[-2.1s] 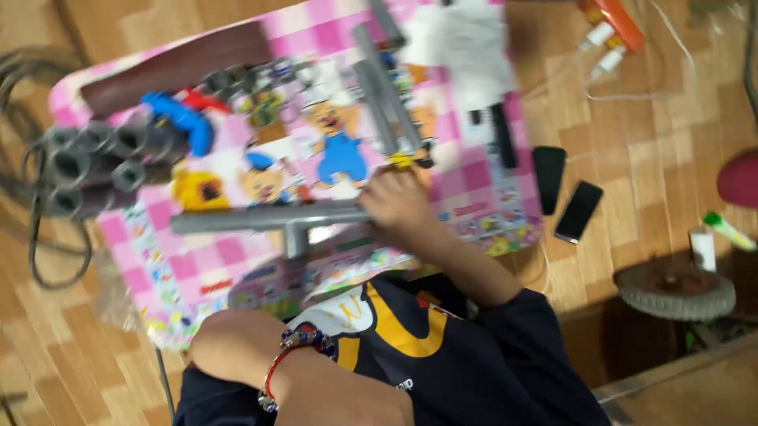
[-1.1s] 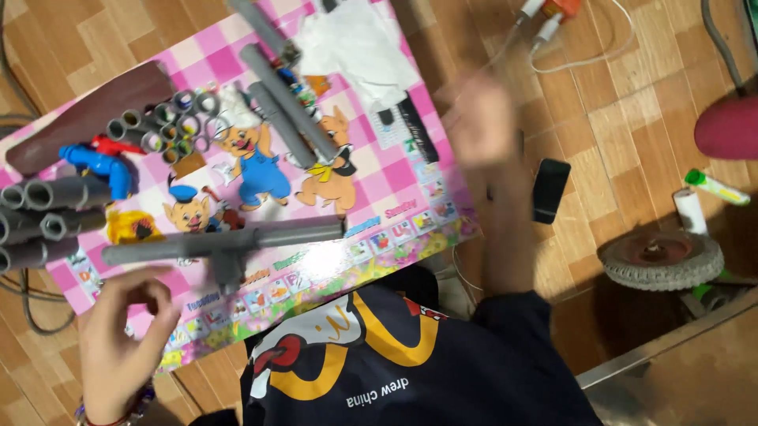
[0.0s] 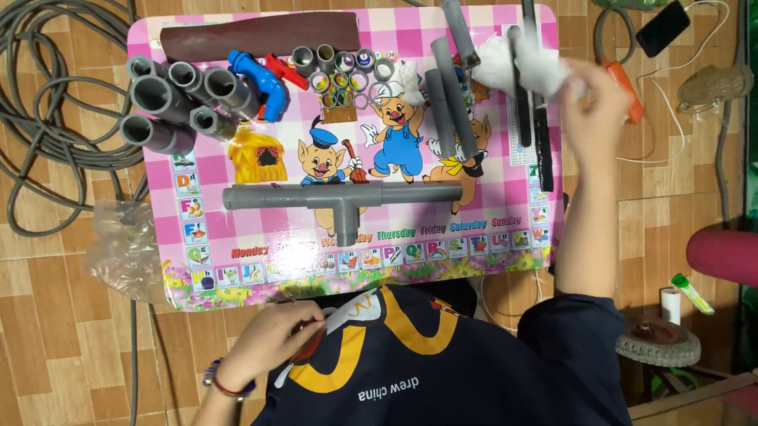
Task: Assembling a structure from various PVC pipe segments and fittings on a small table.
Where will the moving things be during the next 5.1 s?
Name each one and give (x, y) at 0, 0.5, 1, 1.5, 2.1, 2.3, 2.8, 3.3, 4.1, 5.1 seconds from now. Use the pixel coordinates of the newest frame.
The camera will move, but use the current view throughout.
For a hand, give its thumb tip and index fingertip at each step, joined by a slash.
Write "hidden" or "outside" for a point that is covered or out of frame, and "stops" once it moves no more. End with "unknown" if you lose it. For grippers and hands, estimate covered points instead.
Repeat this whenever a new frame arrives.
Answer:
gray PVC tee fitting: (346, 204) (346, 204) (346, 204) (346, 204) (346, 204) (346, 204) (346, 204) (341, 202) (351, 208) (362, 216)
plain gray PVC pipe segment: (423, 193) (423, 193) (423, 193) (423, 193) (423, 193) (423, 193) (423, 193) (403, 190) (419, 169) (416, 170)
gray PVC pipe with ringed end: (264, 198) (264, 198) (264, 198) (264, 198) (264, 198) (264, 198) (264, 198) (269, 186) (262, 236) (280, 268)
white paper tissue: (542, 69) (455, 123) (497, 78) (508, 71) (525, 80) stops
left hand: (319, 326)/(319, 327) (473, 157)/(439, 107) (474, 74)/(475, 62) (479, 77)/(476, 37) (479, 107)/(485, 46) (383, 232)/(381, 200) (331, 308)/(329, 298) (363, 223)/(334, 212) (382, 199)/(377, 168) (388, 201)/(379, 175)
right hand: (570, 83)/(567, 62) (438, 175)/(434, 175) (512, 132)/(519, 101) (531, 115)/(536, 103) (531, 109)/(532, 107) (495, 89)/(499, 79) (449, 43)/(468, 45) (400, 202)/(397, 175) (399, 156)/(393, 166) (387, 148)/(393, 163)

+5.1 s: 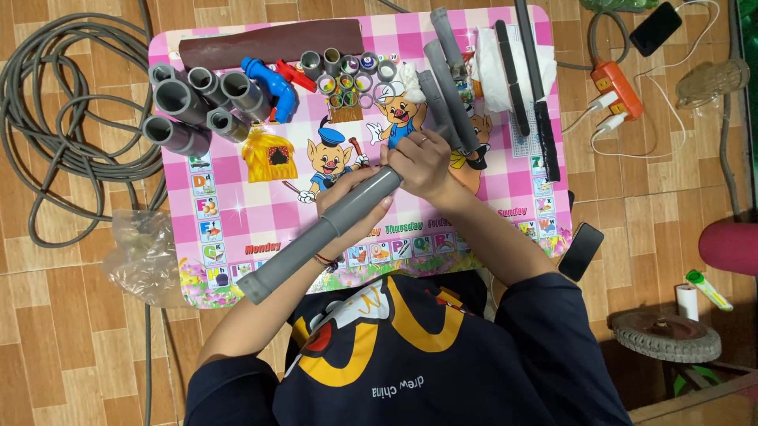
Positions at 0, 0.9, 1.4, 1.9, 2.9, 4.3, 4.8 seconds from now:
gray PVC tee fitting: (361, 201) (352, 201) (352, 210) (319, 219) (301, 230) (412, 278) (363, 265)
plain gray PVC pipe segment: (415, 162) (412, 168) (412, 179) (418, 179) (446, 70) (478, 98) (478, 98)
gray PVC pipe with ringed end: (288, 260) (267, 262) (249, 276) (196, 269) (206, 253) (400, 188) (394, 154)
left hand: (389, 193)/(379, 168) (380, 204)/(374, 169) (379, 215)/(372, 179) (345, 222)/(342, 193) (309, 227)/(323, 222) (394, 272)/(414, 271) (333, 274)/(379, 276)
right hand: (386, 143)/(392, 158) (378, 164)/(382, 165) (377, 166)/(388, 173) (552, 87)/(574, 11) (438, 89)/(456, 94) (374, 144)/(383, 133) (399, 93)/(412, 101)

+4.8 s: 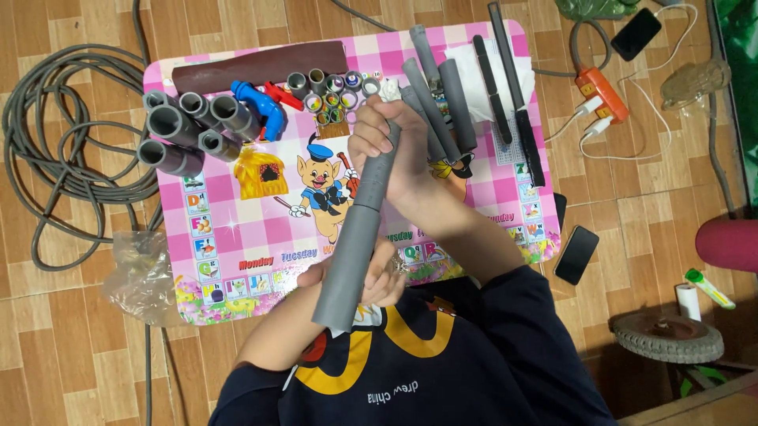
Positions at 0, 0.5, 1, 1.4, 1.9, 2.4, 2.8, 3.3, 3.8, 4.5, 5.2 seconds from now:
gray PVC tee fitting: (347, 266) (313, 212) (358, 161) (354, 183) (344, 167) (341, 154) (334, 162) (338, 160) (339, 171) (347, 165) (336, 168)
gray PVC pipe with ringed end: (379, 162) (432, 148) (415, 169) (417, 175) (378, 151) (402, 137) (398, 138) (407, 163) (427, 187) (387, 166) (335, 203)
left hand: (323, 278)/(367, 279) (326, 228)/(331, 235) (370, 183)/(350, 144) (374, 189)/(359, 162) (356, 197)/(349, 152) (302, 183)/(332, 138) (293, 169)/(332, 130) (335, 196)/(336, 135) (358, 194)/(354, 162) (365, 196)/(350, 170) (335, 192)/(339, 176)
right hand: (382, 105)/(394, 112) (437, 78)/(443, 76) (425, 123)/(426, 125) (433, 136)/(431, 140) (381, 180)/(394, 166) (391, 162)/(422, 117) (391, 162)/(418, 114) (401, 184)/(419, 157) (410, 192)/(409, 163) (371, 181)/(350, 168) (603, 69)/(619, 34)

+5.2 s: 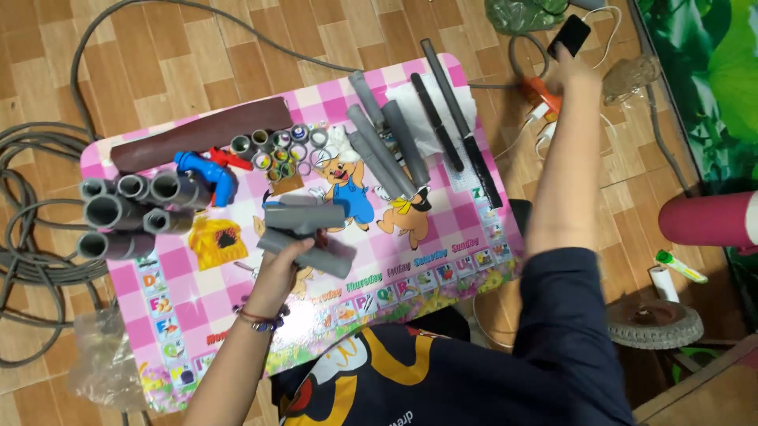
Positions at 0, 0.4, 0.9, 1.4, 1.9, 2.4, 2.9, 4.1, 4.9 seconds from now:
gray PVC tee fitting: (304, 219) (333, 225) (345, 209) (341, 215) (339, 227) (350, 222) (335, 230) (355, 235) (342, 241)
gray PVC pipe with ringed end: (308, 253) (323, 259) (334, 227) (323, 230) (328, 233) (316, 251) (273, 257) (286, 260) (259, 247)
left hand: (306, 243)/(309, 225) (341, 239)/(331, 236) (347, 227)/(325, 201) (355, 235)/(325, 207) (360, 241)/(326, 225) (336, 244)/(329, 228) (242, 278)/(266, 217) (331, 249)/(304, 243) (293, 229)/(301, 221)
right hand: (548, 84)/(556, 51) (498, 123)/(506, 102) (506, 110)/(522, 78) (528, 57)/(562, 31) (343, 226)/(329, 194) (352, 241)/(342, 209) (346, 242)/(337, 213) (347, 254)/(334, 214) (346, 259)/(333, 217)

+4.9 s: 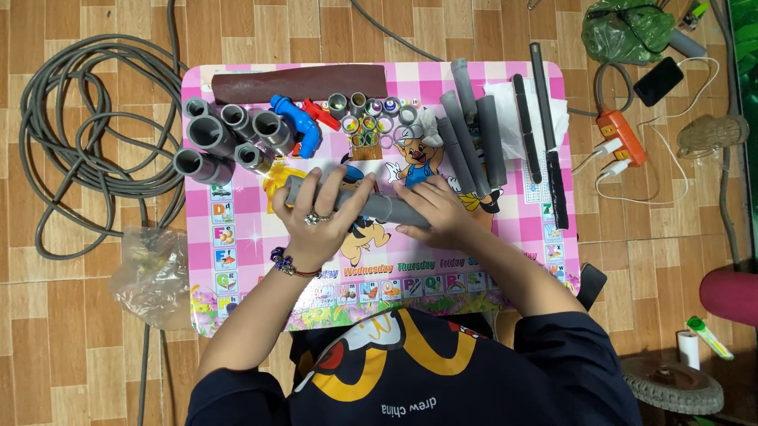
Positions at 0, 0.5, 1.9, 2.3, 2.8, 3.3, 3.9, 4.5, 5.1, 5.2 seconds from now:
gray PVC tee fitting: (393, 211) (406, 214) (354, 195) (341, 229) (347, 230) (349, 244) (339, 227) (331, 223) (305, 219) (305, 219)
gray PVC pipe with ringed end: (322, 194) (336, 193) (328, 235) (327, 207) (332, 203) (349, 198) (392, 177) (396, 175) (377, 168) (381, 164)
left hand: (358, 185)/(368, 178) (371, 215)/(382, 192) (364, 203)/(357, 200) (364, 196)/(355, 203) (363, 212)/(347, 189) (362, 218)/(350, 185) (379, 194)/(370, 172) (387, 188)/(377, 160) (368, 179)/(358, 163) (369, 176)/(359, 148)
right hand: (392, 230)/(391, 185) (417, 224)/(400, 191) (587, 123)/(613, 129) (559, 133)/(592, 104) (567, 121)/(601, 100) (564, 121)/(601, 103) (562, 122)/(598, 107) (565, 123)/(597, 110) (571, 141)/(581, 131) (578, 136)/(591, 121)

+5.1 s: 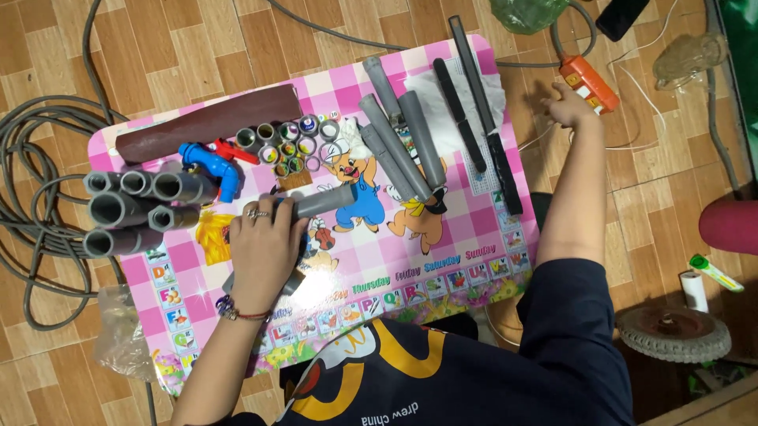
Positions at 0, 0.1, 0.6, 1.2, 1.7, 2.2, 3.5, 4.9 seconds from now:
gray PVC pipe with ringed end: (311, 205) (311, 205) (314, 190) (286, 190) stops
green plastic bag: (528, 13) (528, 13) (528, 13) (528, 13) outside outside outside hidden
left hand: (305, 218)/(292, 202) (304, 217)/(286, 190) (320, 200)/(305, 172) (346, 246)/(332, 221) (345, 247)/(328, 226) (348, 250)/(330, 228) (347, 250)/(329, 229) (267, 327)/(248, 313)
right hand: (545, 101)/(556, 86) (551, 95)/(564, 74) (532, 76)/(549, 55) (520, 62)/(537, 34) (499, 73)/(505, 71) (494, 105)/(494, 94) (523, 73)/(531, 62) unknown

